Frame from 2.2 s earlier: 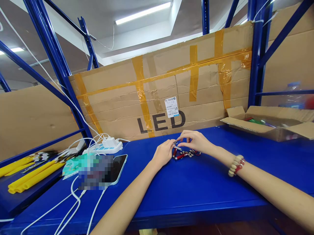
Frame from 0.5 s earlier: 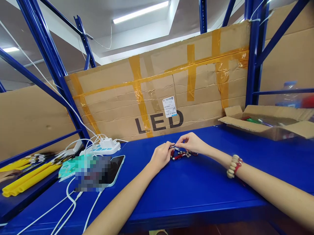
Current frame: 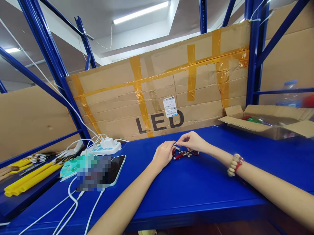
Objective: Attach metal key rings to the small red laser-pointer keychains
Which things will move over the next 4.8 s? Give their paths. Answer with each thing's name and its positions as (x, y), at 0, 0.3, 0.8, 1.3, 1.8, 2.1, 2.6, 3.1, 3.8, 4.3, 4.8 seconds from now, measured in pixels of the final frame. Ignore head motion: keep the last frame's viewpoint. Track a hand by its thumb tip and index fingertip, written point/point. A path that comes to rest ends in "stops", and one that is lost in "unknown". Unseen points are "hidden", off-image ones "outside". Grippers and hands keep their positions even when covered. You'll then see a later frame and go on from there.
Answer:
small laser-pointer keychain: (174, 145) (173, 145) (174, 147) (174, 145) (172, 143) (167, 144) stops
left hand: (174, 147)/(177, 144) (173, 146)/(175, 144) (175, 148)/(176, 148) (174, 147)/(176, 145) (172, 145)/(175, 144) (169, 145)/(170, 146) (167, 146)/(167, 145) (169, 147)/(168, 147) (169, 142)/(169, 144) stops
right hand: (175, 143)/(177, 146) (174, 143)/(178, 147) (175, 146)/(181, 151) (174, 141)/(180, 150) (178, 137)/(183, 143) (189, 139)/(188, 140) (193, 142)/(193, 143) (192, 145)/(192, 145) (174, 148)/(174, 149) (173, 148)/(168, 145) (172, 148)/(171, 150)

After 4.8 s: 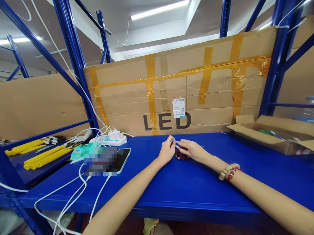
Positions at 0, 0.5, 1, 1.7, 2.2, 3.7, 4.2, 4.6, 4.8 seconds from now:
metal key ring: (176, 143) (180, 136) (179, 136) (178, 137) (179, 137) (179, 136) (178, 136) (178, 137) (185, 139)
left hand: (175, 141)/(175, 145) (178, 141)/(177, 142) (177, 141)/(178, 145) (179, 141)/(179, 138) (180, 141)/(181, 141) (178, 140)/(178, 141) (178, 141)/(179, 142) (178, 141)/(179, 143) (175, 139)/(176, 140)
right hand: (177, 148)/(176, 149) (182, 139)/(178, 138) (181, 141)/(177, 138) (181, 142)/(177, 138) (181, 140)/(178, 139) (180, 138)/(177, 139) (180, 139)/(175, 137) (181, 138)/(176, 137) (186, 139)/(183, 139)

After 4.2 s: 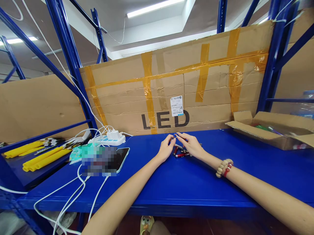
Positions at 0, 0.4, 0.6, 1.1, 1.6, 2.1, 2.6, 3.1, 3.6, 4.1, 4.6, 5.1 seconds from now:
small laser-pointer keychain: (172, 139) (172, 139) (168, 139) (172, 139) (175, 140) (175, 140) (177, 139) (178, 141) (179, 144) (178, 143) (178, 141) (180, 145)
metal key ring: (176, 134) (176, 135) (183, 137) (184, 138) (178, 138) (180, 136) (178, 137) (180, 141) (181, 143) (179, 141) (179, 139) (182, 144)
left hand: (176, 139)/(177, 140) (176, 139)/(177, 141) (173, 137)/(174, 138) (175, 138)/(176, 140) (177, 141)/(179, 143) (177, 141)/(179, 141) (177, 140)/(179, 144) (179, 142)/(182, 144) (179, 145)/(182, 146) (178, 143)/(182, 142) (178, 142)/(181, 142) (180, 146)/(182, 147)
right hand: (178, 137)/(173, 135) (179, 136)/(174, 135) (184, 137)/(181, 137) (185, 138)/(183, 139) (178, 138)/(177, 139) (180, 135)/(179, 137) (178, 137)/(177, 138) (180, 140)/(181, 142) (179, 145)/(182, 145) (177, 142)/(179, 143) (180, 140)/(180, 139) (181, 143)/(182, 145)

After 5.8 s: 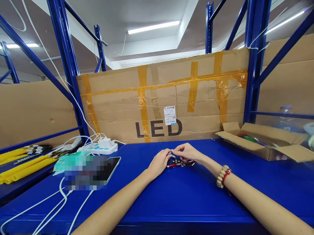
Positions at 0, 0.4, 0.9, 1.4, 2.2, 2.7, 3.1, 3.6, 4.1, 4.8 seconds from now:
small laser-pointer keychain: (170, 153) (171, 155) (170, 153) (166, 150) (161, 148) (165, 149) (168, 151) stops
metal key ring: (172, 151) (173, 154) (170, 152) (172, 159) (175, 172) stops
left hand: (171, 155)/(174, 154) (171, 155)/(174, 156) (170, 155)/(172, 157) (166, 151)/(170, 150) (164, 148)/(166, 147) (166, 150)/(167, 149) (170, 154)/(171, 152) stops
right hand: (170, 152)/(174, 156) (172, 153)/(177, 158) (169, 149)/(176, 159) (173, 144)/(175, 150) (176, 146)/(177, 148) (199, 186)/(196, 174) (176, 172)/(182, 168) (178, 177)/(180, 171) (173, 176)/(176, 172) (174, 172)/(175, 170)

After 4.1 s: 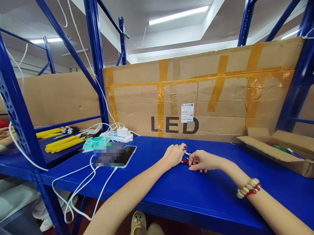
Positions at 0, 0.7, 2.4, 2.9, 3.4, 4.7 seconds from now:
metal key ring: (195, 167) (195, 167) (195, 167) (195, 167) (195, 167) (183, 141)

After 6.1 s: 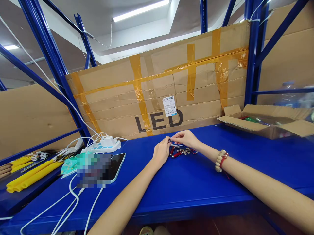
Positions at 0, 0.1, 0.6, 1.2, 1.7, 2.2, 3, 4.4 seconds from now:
right hand: (170, 139)/(171, 140) (171, 137)/(171, 138) (171, 138)/(172, 139) (173, 141)/(176, 143) (174, 143)/(176, 145) (174, 144)/(182, 147) (174, 141)/(175, 142) (172, 141)/(176, 146)

